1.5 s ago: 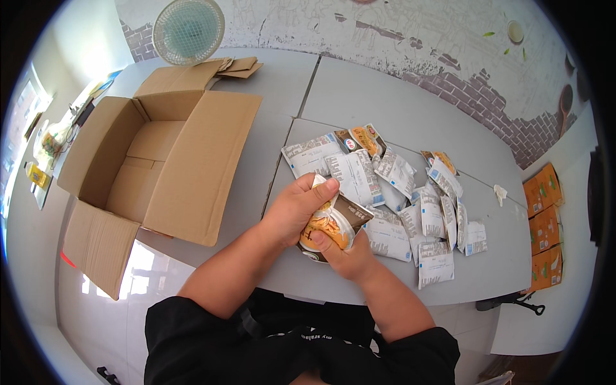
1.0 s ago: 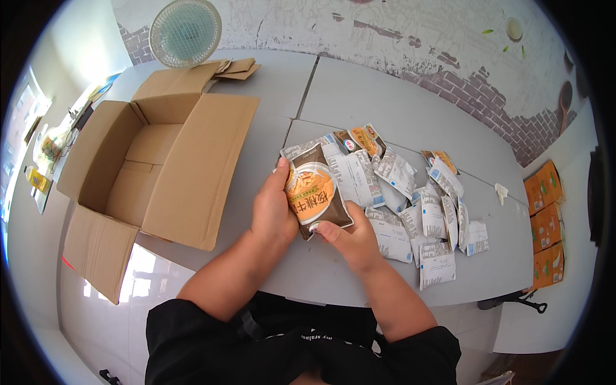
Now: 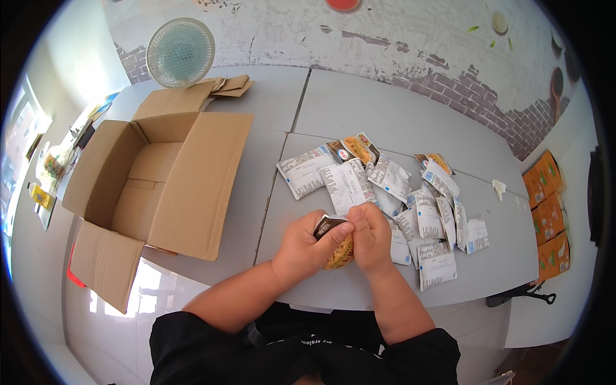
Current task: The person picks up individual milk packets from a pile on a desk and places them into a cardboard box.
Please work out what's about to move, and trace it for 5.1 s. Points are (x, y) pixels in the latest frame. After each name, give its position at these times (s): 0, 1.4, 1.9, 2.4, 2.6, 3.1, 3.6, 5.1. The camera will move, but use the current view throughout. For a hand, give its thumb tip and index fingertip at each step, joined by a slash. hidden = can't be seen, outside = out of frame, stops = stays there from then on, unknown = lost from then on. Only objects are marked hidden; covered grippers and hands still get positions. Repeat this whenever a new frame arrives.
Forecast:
brown, orange and white milk packet: (335, 241) (312, 193) (353, 201) (341, 232) (343, 237) (343, 238) (317, 187) (344, 229)
left hand: (345, 226)/(334, 233) (288, 177)/(300, 172) (334, 211)/(346, 202) (352, 238)/(342, 236) (355, 249)/(346, 237) (357, 250)/(349, 235) (333, 215)/(328, 195) (344, 233)/(345, 226)
right hand: (351, 211)/(350, 221) (361, 195)/(341, 201) (375, 197)/(369, 188) (359, 198)/(351, 205) (371, 194)/(354, 204) (370, 195)/(352, 201) (322, 227)/(342, 191) (352, 206)/(346, 200)

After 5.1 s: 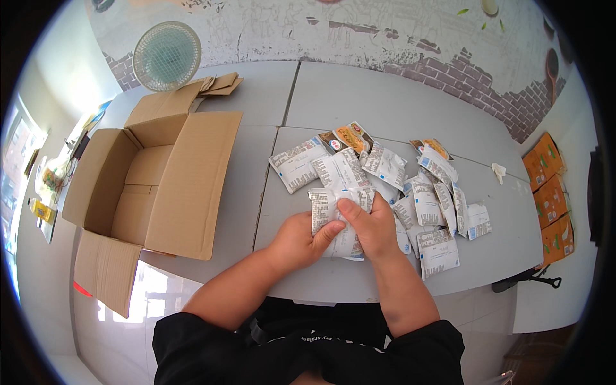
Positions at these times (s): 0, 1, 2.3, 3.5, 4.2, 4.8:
brown, orange and white milk packet: (340, 220) (329, 218) (319, 218) (327, 218) (328, 219) (314, 190)
left hand: (339, 225)/(341, 218) (331, 222)/(336, 210) (306, 183)/(321, 188) (324, 204)/(332, 194) (321, 200)/(325, 204) (284, 172)/(306, 174)
right hand: (346, 197)/(340, 191) (352, 192)/(338, 198) (307, 239)/(305, 214) (347, 201)/(338, 189) (355, 182)/(336, 191) (364, 188)/(327, 184)

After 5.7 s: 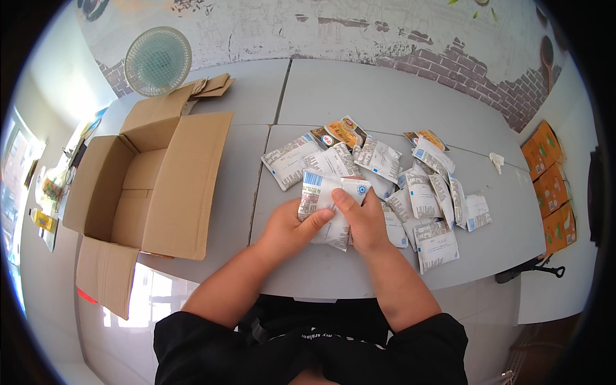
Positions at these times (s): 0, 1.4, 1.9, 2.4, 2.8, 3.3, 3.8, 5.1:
left hand: (329, 213)/(329, 207) (308, 189)/(322, 195) (304, 189)/(317, 189) (301, 186)/(318, 185) (316, 185)/(327, 192) (316, 188)/(329, 198) (334, 207)/(336, 195) (334, 219)/(338, 199)
right hand: (339, 192)/(333, 180) (349, 181)/(335, 189) (333, 194)/(332, 187) (338, 194)/(326, 188) (350, 179)/(337, 178) (332, 188)/(330, 187) (343, 184)/(340, 178) (341, 187)/(335, 180)

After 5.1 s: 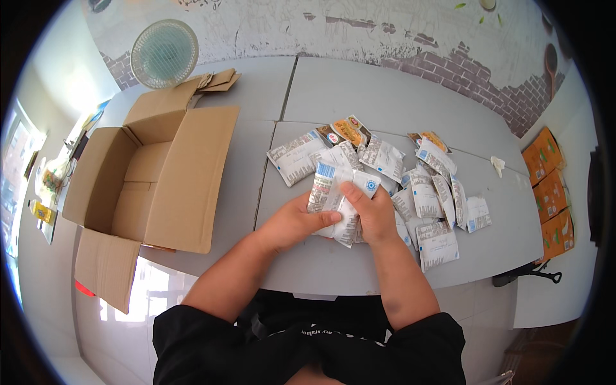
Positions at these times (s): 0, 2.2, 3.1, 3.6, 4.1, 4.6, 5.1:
brown, orange and white milk packet: (342, 201) (350, 192) (367, 195) (340, 193) (207, 198) (117, 181) (150, 206)
left hand: (339, 216)/(343, 197) (339, 209)/(328, 176) (363, 231)/(348, 171) (342, 215)/(325, 162) (191, 189)/(216, 151) (118, 177)/(126, 161) (154, 186)/(162, 190)
right hand: (346, 185)/(341, 177) (357, 181)/(347, 169) (391, 198)/(345, 162) (394, 194)/(334, 162) (388, 185)/(336, 164) (373, 192)/(326, 175) (366, 197)/(324, 180)

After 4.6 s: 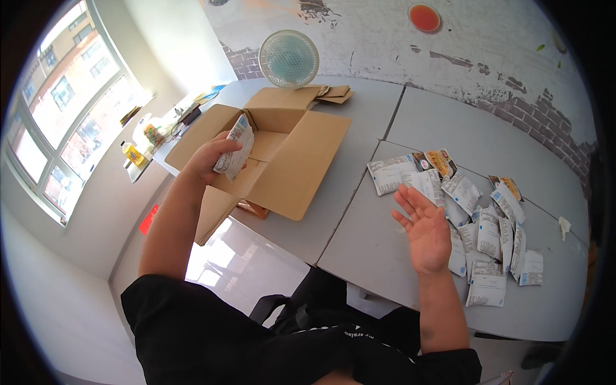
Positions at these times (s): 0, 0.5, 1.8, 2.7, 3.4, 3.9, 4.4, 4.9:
brown, orange and white milk packet: (236, 147) (256, 177) (262, 176) stops
brown, orange and white milk packet: (392, 173) (392, 173) (392, 173) (398, 175) (411, 210) (408, 217) (410, 223) (407, 211)
left hand: (238, 144)/(246, 136) (265, 162)/(269, 169) (393, 199)/(395, 157) (384, 168)/(400, 172) (408, 188)/(406, 194) (405, 194)/(403, 198) (407, 198)/(406, 207) (396, 188)/(404, 191)
right hand: (442, 209)/(410, 189) (436, 212)/(407, 193) (370, 244)/(373, 237) (416, 197)/(416, 191) (411, 201)/(411, 195) (425, 198)/(410, 200) (437, 200)/(423, 203) (395, 219)/(399, 210)

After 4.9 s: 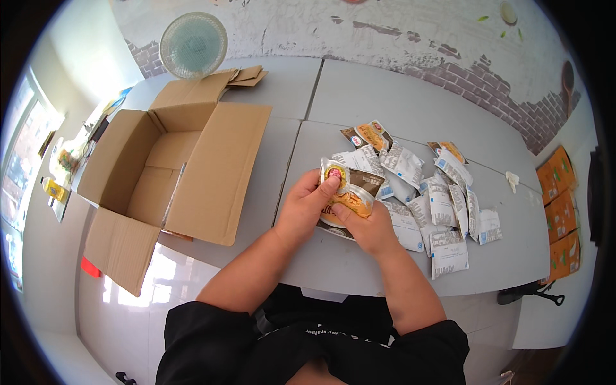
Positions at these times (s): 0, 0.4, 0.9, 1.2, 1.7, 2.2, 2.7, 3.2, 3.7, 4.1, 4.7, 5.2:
brown, orange and white milk packet: (348, 198) (341, 211) (341, 212) (341, 214) (323, 181) (355, 188) (344, 201) (343, 211) (343, 213) (334, 172) (352, 211) (347, 222)
left hand: (333, 177)/(341, 177) (324, 169)/(338, 180) (331, 173)/(341, 185) (328, 168)/(342, 183) (285, 154)/(309, 157) (332, 175)/(348, 182) (340, 190)/(340, 190) (343, 205)/(346, 199) (343, 211)/(344, 202) (325, 183)/(338, 178) (351, 223)/(353, 218) (360, 239)/(362, 215)
right hand: (336, 209)/(338, 198) (334, 216)/(330, 206) (334, 221)/(329, 209) (334, 221)/(329, 207) (359, 200)/(337, 192) (381, 181)/(370, 172) (362, 193)/(358, 184) (375, 183)/(361, 193) (374, 184)/(359, 190) (368, 188)/(350, 181) (364, 196)/(358, 189) (373, 184)/(360, 200)

